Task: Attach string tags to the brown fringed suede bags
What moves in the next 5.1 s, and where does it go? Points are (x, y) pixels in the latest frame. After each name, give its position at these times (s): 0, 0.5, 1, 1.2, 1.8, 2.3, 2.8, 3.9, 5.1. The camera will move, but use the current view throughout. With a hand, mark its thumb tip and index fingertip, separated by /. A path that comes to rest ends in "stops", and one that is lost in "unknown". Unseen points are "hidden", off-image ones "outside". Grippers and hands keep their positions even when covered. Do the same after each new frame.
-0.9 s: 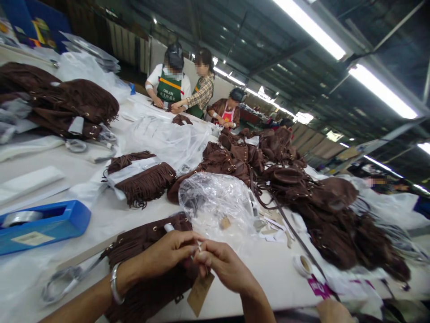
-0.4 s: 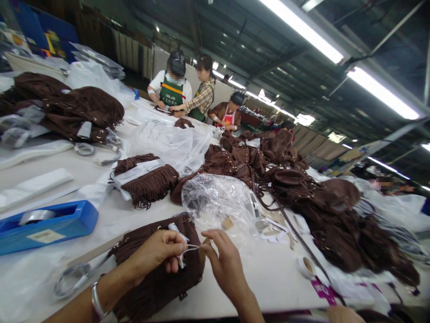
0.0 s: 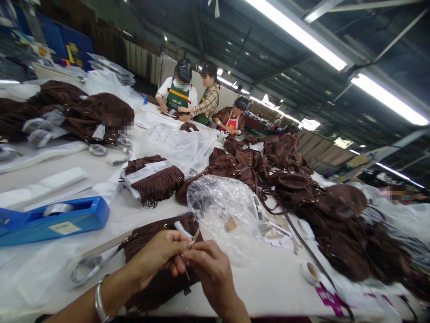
kraft paper hang tag with string: (194, 240) (201, 281) (176, 251) (168, 241) (150, 219) (147, 224) (140, 230) (140, 236) (131, 229)
brown fringed suede bag: (161, 262) (161, 262) (161, 262) (161, 262) (164, 256) (161, 254) (159, 259) (159, 262) (152, 260)
left hand: (194, 242)/(192, 251) (201, 286)/(200, 293) (156, 270)/(152, 279) (141, 267)/(135, 282) (108, 251)/(119, 249) (110, 255)/(114, 253) (97, 261)/(111, 251) (110, 247)/(106, 256) (92, 228)/(93, 238)
right hand: (193, 261)/(185, 257) (211, 255)/(206, 261) (154, 278)/(147, 271) (145, 276)/(140, 283) (129, 237)/(124, 240) (125, 243)/(120, 246) (115, 257)/(112, 262) (114, 262)/(112, 267) (111, 241)/(107, 246)

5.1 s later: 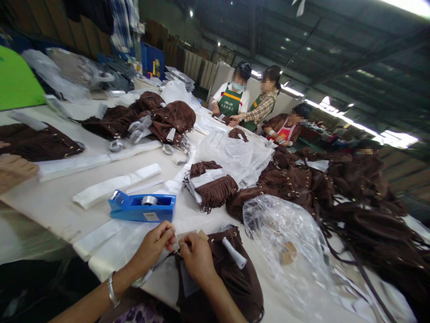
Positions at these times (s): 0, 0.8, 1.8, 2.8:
kraft paper hang tag with string: (201, 237) (200, 236) (189, 250) (186, 253)
left hand: (176, 228)/(175, 236) (178, 228)/(177, 238) (182, 243)/(178, 248) (170, 241)/(169, 246)
right hand: (185, 243)/(182, 247) (182, 245)/(177, 244) (188, 243)/(182, 246) (195, 248)/(192, 247)

